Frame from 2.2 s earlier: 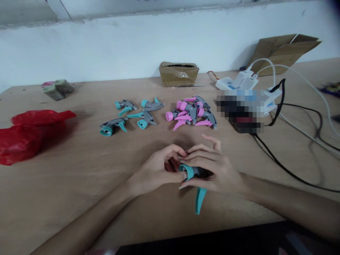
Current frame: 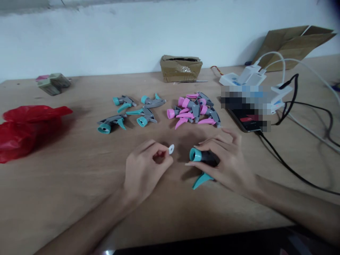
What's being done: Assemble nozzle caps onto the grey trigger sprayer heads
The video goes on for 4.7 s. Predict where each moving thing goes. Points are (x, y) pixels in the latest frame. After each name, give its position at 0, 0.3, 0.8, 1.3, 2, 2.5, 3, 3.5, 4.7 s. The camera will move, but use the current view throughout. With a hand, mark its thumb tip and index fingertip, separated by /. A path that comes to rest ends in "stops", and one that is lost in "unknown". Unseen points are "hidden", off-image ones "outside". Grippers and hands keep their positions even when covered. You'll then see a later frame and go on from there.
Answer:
grey and teal trigger sprayer head: (205, 161) (205, 164) (202, 170) (203, 171) (203, 177) (203, 173) (203, 172) (204, 170) (132, 144)
grey and teal trigger sprayer head: (111, 123) (111, 123) (111, 123) (111, 123) (111, 123) (111, 123) (111, 123) (111, 123) (102, 156)
small white washer: (172, 149) (186, 156) (189, 161) (192, 166) (193, 171) (192, 168) (192, 168) hidden hidden
left hand: (168, 156)/(170, 158) (182, 156)/(183, 161) (185, 160)/(184, 162) (188, 166)/(187, 163) (189, 175)/(190, 172) (188, 174)/(188, 170) (188, 172)/(191, 169) (188, 170)/(195, 168) (110, 159)/(110, 147)
right hand: (190, 164)/(198, 154) (190, 172)/(192, 154) (190, 182)/(192, 159) (189, 183)/(190, 160) (189, 187)/(191, 168) (191, 179)/(190, 163) (191, 179)/(190, 162) (190, 179)/(193, 161) (149, 182)/(146, 144)

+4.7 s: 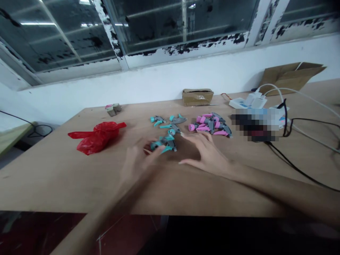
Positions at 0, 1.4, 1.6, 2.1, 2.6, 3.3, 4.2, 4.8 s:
grey and teal trigger sprayer head: (155, 146) (219, 151) (219, 152) (221, 153) (221, 154) (221, 153) (220, 156) (222, 154)
left hand: (161, 147)/(158, 142) (214, 159)/(210, 159) (213, 160)/(208, 162) (209, 160)/(208, 160) (212, 163)/(207, 161) (215, 161)/(210, 155) (212, 167)/(211, 159) (209, 158)/(212, 160)
right hand: (183, 164)/(182, 138) (216, 161)/(210, 150) (216, 162)/(211, 153) (216, 161)/(215, 154) (215, 165)/(214, 157) (215, 163)/(217, 156) (217, 167)/(217, 161) (215, 159)/(220, 158)

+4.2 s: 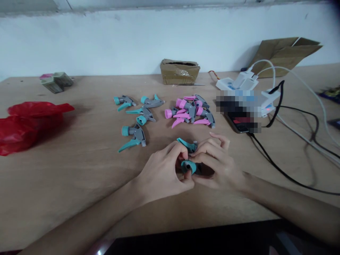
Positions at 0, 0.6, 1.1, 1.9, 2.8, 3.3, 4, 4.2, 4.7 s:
grey and teal trigger sprayer head: (195, 163) (199, 158) (196, 147) (192, 152) (195, 147) (174, 145) (127, 140) (129, 137) (129, 135)
small white washer: hidden hidden (184, 147) (190, 157) (190, 151) (166, 149) hidden hidden hidden
left hand: (186, 173)/(185, 164) (183, 161)/(187, 163) (178, 145)/(181, 150) (188, 160)/(187, 157) (187, 161)/(192, 154) (160, 162)/(162, 155) (125, 151)/(120, 129) (124, 145)/(121, 131) (120, 141)/(111, 116)
right hand: (192, 171)/(192, 165) (191, 161)/(196, 158) (192, 161)/(196, 147) (190, 165)/(189, 152) (192, 158)/(190, 146) (167, 158)/(165, 144) (111, 144)/(117, 136) (134, 126)/(132, 118) (137, 131)/(132, 111)

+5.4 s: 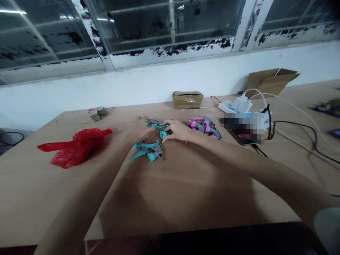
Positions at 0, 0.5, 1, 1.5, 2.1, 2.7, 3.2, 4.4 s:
grey and teal trigger sprayer head: (166, 132) (209, 159) (210, 158) (203, 164) (207, 176) (203, 178) (204, 168) (205, 170)
grey and teal trigger sprayer head: (152, 124) (182, 158) (188, 154) (187, 150) stops
grey and teal trigger sprayer head: (188, 133) (215, 144) stops
small white washer: hidden (208, 165) (212, 164) (204, 168) hidden hidden (206, 171) (205, 173)
left hand: (155, 127)/(150, 120) (182, 166)/(179, 151) (190, 160)/(190, 150) (199, 171)/(201, 167) (201, 180)/(200, 177) (196, 183)/(198, 176) (201, 176)/(204, 171) (198, 173)/(206, 172)
right hand: (162, 142)/(164, 135) (209, 173)/(202, 161) (213, 175)/(211, 164) (204, 173)/(203, 164) (203, 183)/(201, 174) (202, 183)/(198, 175) (202, 176)/(205, 169) (199, 177)/(205, 169)

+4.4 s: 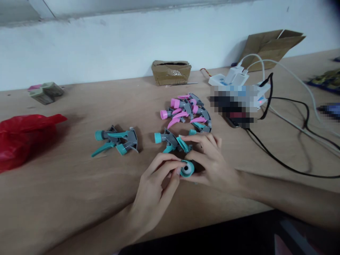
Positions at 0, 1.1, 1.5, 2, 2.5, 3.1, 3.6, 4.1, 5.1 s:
grey and teal trigger sprayer head: (189, 162) (188, 168) (192, 165) (190, 168) (192, 168) (192, 169) (193, 172) (194, 169) (139, 132)
small white washer: (186, 169) (185, 175) (179, 177) (187, 174) (188, 172) (187, 175) (192, 178) (189, 173) hidden
left hand: (177, 171)/(187, 168) (175, 171)/(182, 177) (167, 173)/(174, 177) (180, 180)/(194, 181) (186, 179)/(186, 171) (186, 179)/(182, 175) (183, 179)/(190, 177) (190, 183)/(186, 177) (159, 144)/(163, 135)
right hand: (180, 174)/(187, 163) (180, 179)/(186, 169) (182, 176)/(190, 165) (180, 181)/(186, 168) (181, 178)/(186, 168) (182, 179)/(187, 170) (182, 181)/(187, 171) (180, 178)/(187, 170) (191, 151)/(190, 144)

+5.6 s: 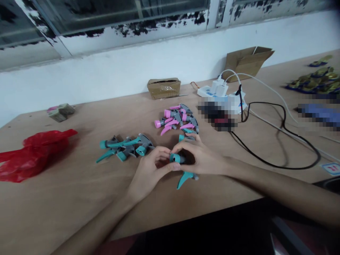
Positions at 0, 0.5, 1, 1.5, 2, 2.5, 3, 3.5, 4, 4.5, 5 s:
grey and teal trigger sprayer head: (184, 164) (186, 173) (186, 169) (186, 166) (187, 157) (182, 162) (182, 166) (183, 166) (183, 165) (173, 162) (130, 150)
small white washer: hidden hidden hidden hidden (159, 147) (171, 156) (172, 160) (174, 161) (169, 159) (164, 157) hidden
left hand: (176, 163)/(173, 155) (174, 172)/(173, 161) (173, 171)/(172, 161) (168, 164)/(169, 162) (157, 152)/(159, 155) (166, 157)/(166, 163) (168, 161)/(169, 159) (170, 162)/(170, 162) (172, 164)/(171, 159) (166, 161)/(158, 147) (123, 133)/(127, 131)
right hand: (177, 171)/(173, 157) (177, 180)/(174, 170) (177, 173)/(171, 165) (175, 165)/(171, 156) (177, 160)/(174, 147) (177, 164)/(170, 149) (176, 166)/(171, 155) (176, 165)/(171, 155) (177, 164)/(171, 153) (176, 167)/(174, 144) (181, 148)/(183, 132)

